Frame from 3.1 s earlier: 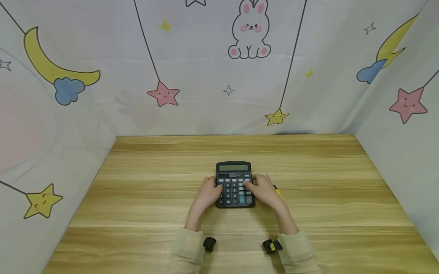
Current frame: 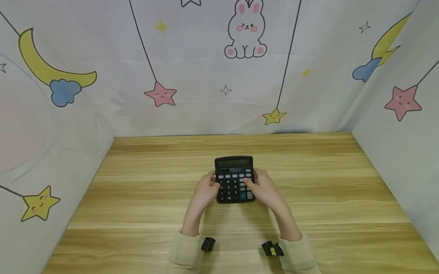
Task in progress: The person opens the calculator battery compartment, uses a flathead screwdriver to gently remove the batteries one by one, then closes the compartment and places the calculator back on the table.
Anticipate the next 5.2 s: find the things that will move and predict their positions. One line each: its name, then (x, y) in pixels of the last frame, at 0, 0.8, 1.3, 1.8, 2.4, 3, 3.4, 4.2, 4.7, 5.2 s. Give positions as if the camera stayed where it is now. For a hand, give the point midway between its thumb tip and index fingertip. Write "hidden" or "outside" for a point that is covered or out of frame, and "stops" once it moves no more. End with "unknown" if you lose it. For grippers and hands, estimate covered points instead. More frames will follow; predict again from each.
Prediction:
right hand: (244, 173) (245, 171) (245, 171) (244, 168) (247, 165) stops

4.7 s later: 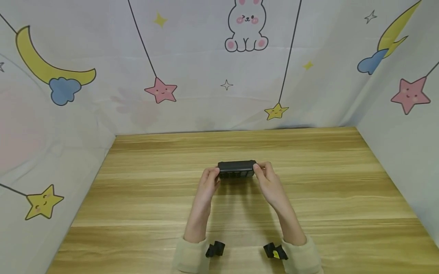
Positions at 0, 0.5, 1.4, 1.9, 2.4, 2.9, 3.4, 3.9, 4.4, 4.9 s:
black desktop calculator: (236, 169) (237, 169) (238, 176) (238, 180) stops
left hand: (216, 169) (217, 169) (217, 171) (218, 174) (219, 177) (220, 182) (222, 181) stops
right hand: (250, 164) (251, 162) (249, 168) (248, 171) (247, 175) (247, 177) (246, 178) stops

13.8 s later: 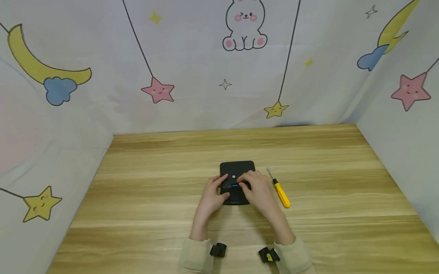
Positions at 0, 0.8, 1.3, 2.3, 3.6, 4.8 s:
small black battery cover: (238, 182) (239, 182) (243, 183) (252, 195) (256, 212) (256, 214)
right hand: (234, 182) (238, 182) (241, 186) (247, 193) (253, 204) (253, 206)

